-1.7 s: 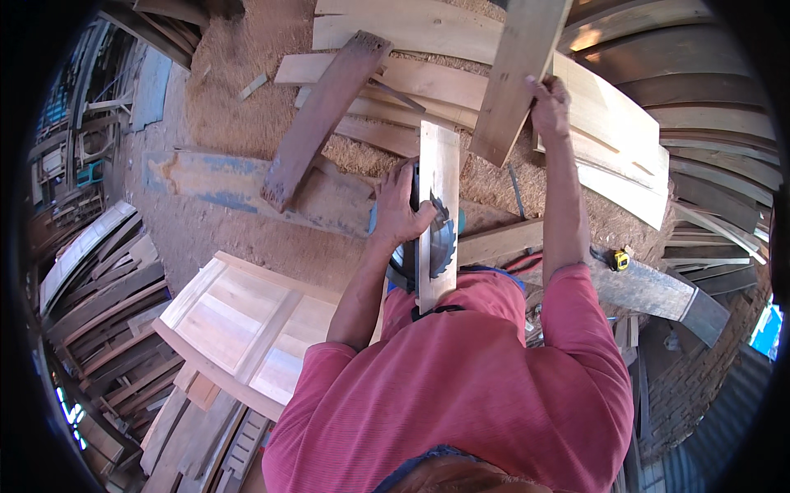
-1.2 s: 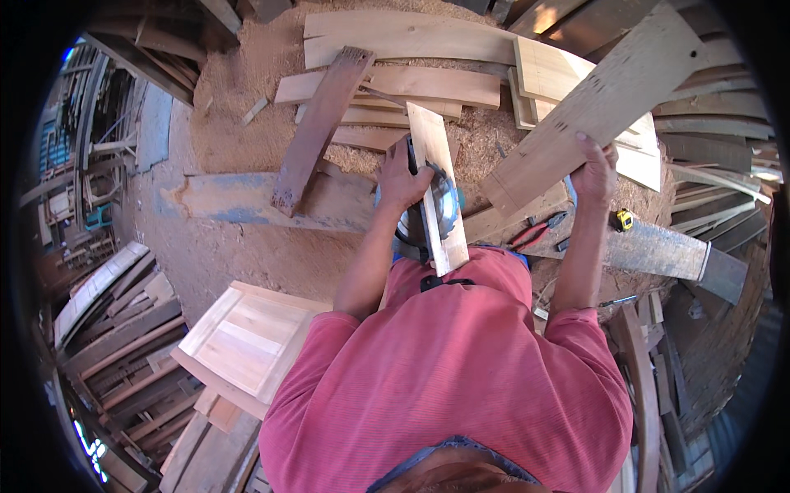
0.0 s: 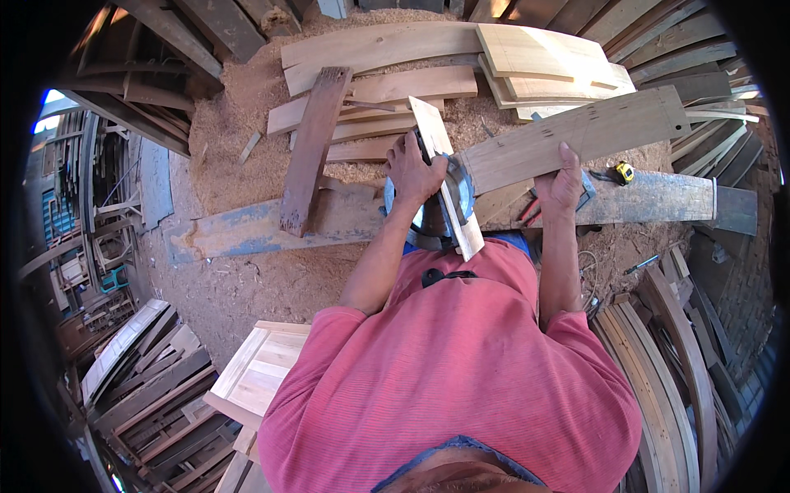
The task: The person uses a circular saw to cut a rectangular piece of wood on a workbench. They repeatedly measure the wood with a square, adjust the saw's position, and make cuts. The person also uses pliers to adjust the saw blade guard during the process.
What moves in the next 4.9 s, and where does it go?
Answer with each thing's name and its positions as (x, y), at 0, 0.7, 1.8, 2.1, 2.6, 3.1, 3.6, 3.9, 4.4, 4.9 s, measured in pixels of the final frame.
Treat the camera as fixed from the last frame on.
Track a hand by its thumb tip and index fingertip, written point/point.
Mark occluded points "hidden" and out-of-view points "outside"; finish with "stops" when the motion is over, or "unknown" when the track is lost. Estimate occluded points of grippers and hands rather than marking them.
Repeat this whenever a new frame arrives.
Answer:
teal circular saw: (437, 201) (435, 205) (414, 211) (412, 208) (411, 210) (411, 209) (413, 207) (419, 207) stops
pale slotted saw guide board: (447, 179) (447, 180) (415, 193) (415, 192) (413, 190) (413, 190) (412, 186) (413, 182) stops
tan plank with nail holes: (575, 134) (575, 136) (483, 89) (456, 74) (381, 45) (376, 24) stops
dark reddish-brown plank: (314, 148) (314, 148) (314, 148) (314, 148) (314, 148) (314, 148) (314, 148) (314, 148) (306, 157) (274, 172)
left hand: (437, 159)/(411, 131) (438, 160)/(410, 131) (394, 187)/(381, 161) (394, 185)/(381, 161) (395, 190)/(382, 165) (394, 189)/(384, 165) (398, 188)/(381, 163) (406, 180)/(388, 156) stops
right hand: (563, 147)/(566, 129) (564, 149)/(567, 130) (480, 80)/(484, 81) (448, 70)/(453, 69) (383, 25)/(386, 19) (452, 82)/(454, 65) (374, 97)/(383, 89) (343, 128)/(352, 129) (307, 127)/(311, 126) (336, 96)/(337, 88)

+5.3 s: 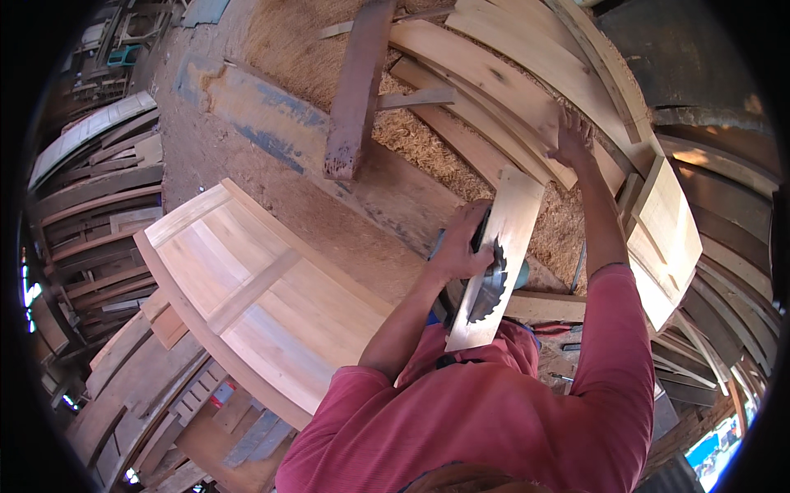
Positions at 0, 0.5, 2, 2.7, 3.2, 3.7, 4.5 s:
teal circular saw: (483, 280) (478, 274) (476, 240) (477, 261) stops
pale slotted saw guide board: (497, 259) (493, 255) (491, 236) (498, 249) stops
long pinkish plank: (518, 94) (559, 172) (660, 436) (655, 392) (641, 409) (638, 415) (632, 419)
left hand: (488, 249)/(491, 203) (479, 242)/(482, 199) (485, 205)/(496, 176) (492, 227)/(499, 189) (499, 233)/(499, 190) stops
right hand: (550, 152)/(563, 107) (580, 250)/(597, 198) (629, 456)/(671, 408) (640, 373)/(661, 359) (632, 381)/(657, 362) stops

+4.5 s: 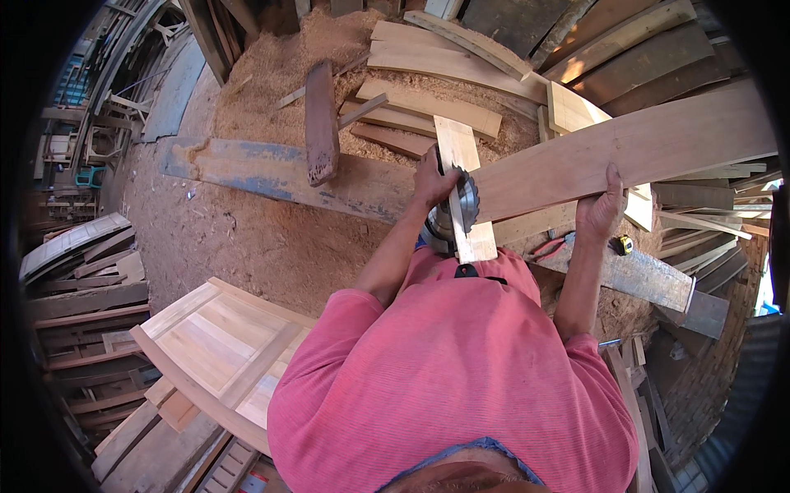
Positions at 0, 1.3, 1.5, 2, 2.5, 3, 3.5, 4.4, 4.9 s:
teal circular saw: (454, 208) (459, 210) (458, 211) (457, 212) (460, 211) (463, 213) (458, 211) (443, 193) (436, 194)
pale slotted saw guide board: (465, 190) (469, 187) (468, 188) (463, 191) (464, 192) (465, 190) (463, 192) (451, 189) (445, 187)
long pinkish plank: (617, 152) (610, 148) (610, 147) (607, 101) (497, 73) (453, 92) (416, 116) stops
left hand: (456, 171)/(440, 143) (460, 171)/(441, 144) (460, 171)/(442, 144) (450, 177)/(438, 150) (452, 185)/(441, 156) (454, 186)/(440, 156) (448, 179)/(439, 152) (433, 161)/(432, 148) (428, 160)/(428, 147)
right hand: (612, 167)/(619, 152) (616, 162)/(618, 150) (614, 162)/(619, 149) (611, 113)/(613, 102) (498, 71)/(498, 65) (451, 79)/(452, 73) (526, 174)/(524, 174) (533, 261)/(531, 263) (528, 276)/(526, 278)

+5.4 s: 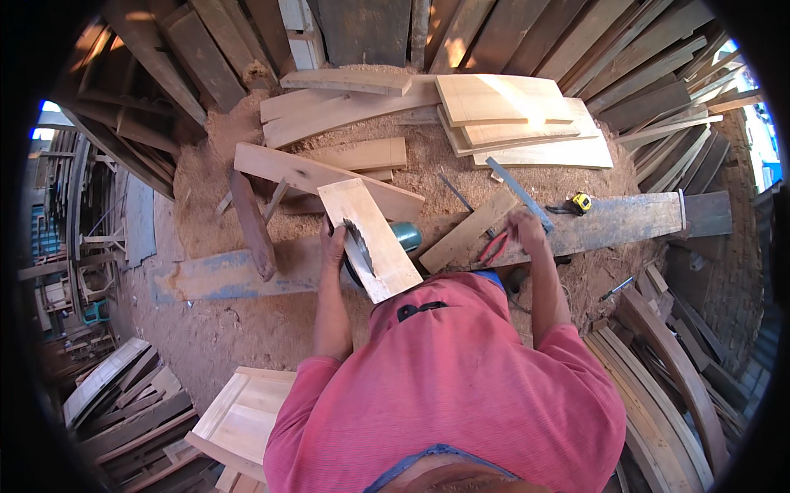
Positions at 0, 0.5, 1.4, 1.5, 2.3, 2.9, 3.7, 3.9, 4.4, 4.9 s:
teal circular saw: (364, 249) (366, 262) (370, 262) (371, 262) (366, 261) (371, 254) (374, 252) (377, 251) (384, 246) (386, 247)
pale slotted saw guide board: (369, 239) (367, 251) (371, 247) (372, 248) (368, 248) (376, 242) (380, 244) (383, 243) stops
wide pale yellow board: (505, 100) (505, 100) (449, 117) (450, 117) (463, 124) (477, 114) (429, 145) (427, 146) (420, 146) (415, 145)
left hand: (341, 226)/(339, 210) (343, 242)/(338, 224) (350, 243)/(340, 222) (350, 243)/(340, 222) (347, 244)/(341, 225) (351, 231)/(339, 210) (359, 220)/(346, 203) (362, 219)/(348, 202) (368, 216)/(352, 201) (369, 216)/(350, 199)
right hand: (511, 217)/(509, 223) (467, 126)/(462, 134) (426, 160)/(423, 169) (430, 159)/(425, 167) (474, 129)/(474, 128) (459, 171)/(469, 151) (409, 224)/(411, 208) (407, 228)/(408, 212) (411, 227)/(416, 204) (410, 225)/(416, 201)

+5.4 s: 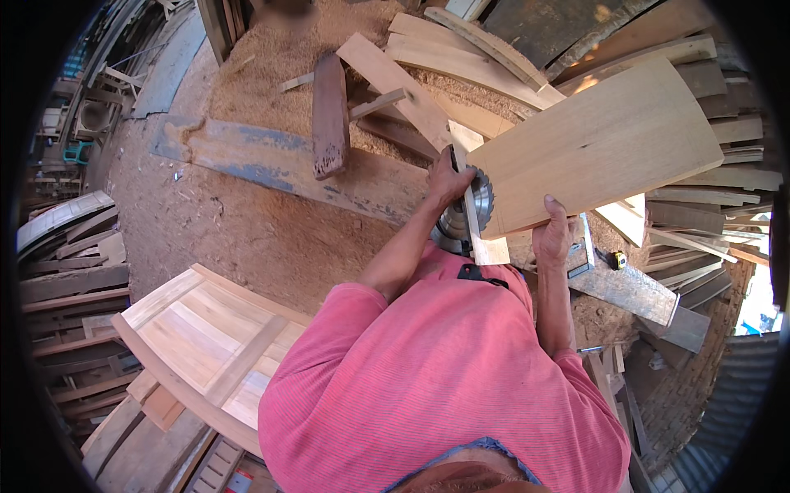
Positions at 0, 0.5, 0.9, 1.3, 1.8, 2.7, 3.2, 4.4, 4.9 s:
pale slotted saw guide board: (473, 201) (473, 200) (474, 201) (474, 200) (473, 203) (469, 204) (470, 202) (519, 159) (520, 170)
wide pale yellow board: (594, 147) (586, 120) (585, 128) (583, 124) (576, 127) (560, 128) stops
left hand: (472, 172)/(452, 146) (470, 173)/(451, 149) (470, 172)/(448, 149) (470, 172)/(449, 149) (466, 174)/(452, 152) (459, 188)/(452, 159) (457, 180)/(448, 156) (448, 161)/(451, 155) (455, 162)/(451, 152)
right hand: (551, 198)/(558, 183) (549, 170)/(554, 158) (549, 177)/(555, 164) (547, 174)/(553, 161) (563, 162)/(564, 153) (547, 142)/(538, 139) (506, 228)/(507, 217) (514, 226)/(531, 197) (506, 221)/(532, 199)

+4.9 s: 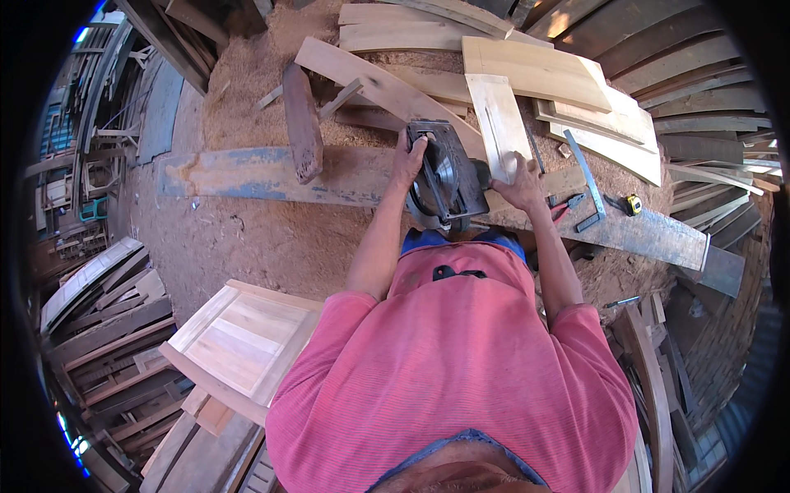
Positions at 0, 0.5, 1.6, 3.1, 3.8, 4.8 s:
red-handled pliers: (564, 208) (564, 208) (568, 209) (451, 265) (450, 258) (454, 267)
right hand: (493, 184)/(518, 155) (669, 436)/(619, 470) (545, 209)/(561, 216) (455, 305)/(454, 290) (446, 297)/(437, 283) (456, 299)/(448, 285)

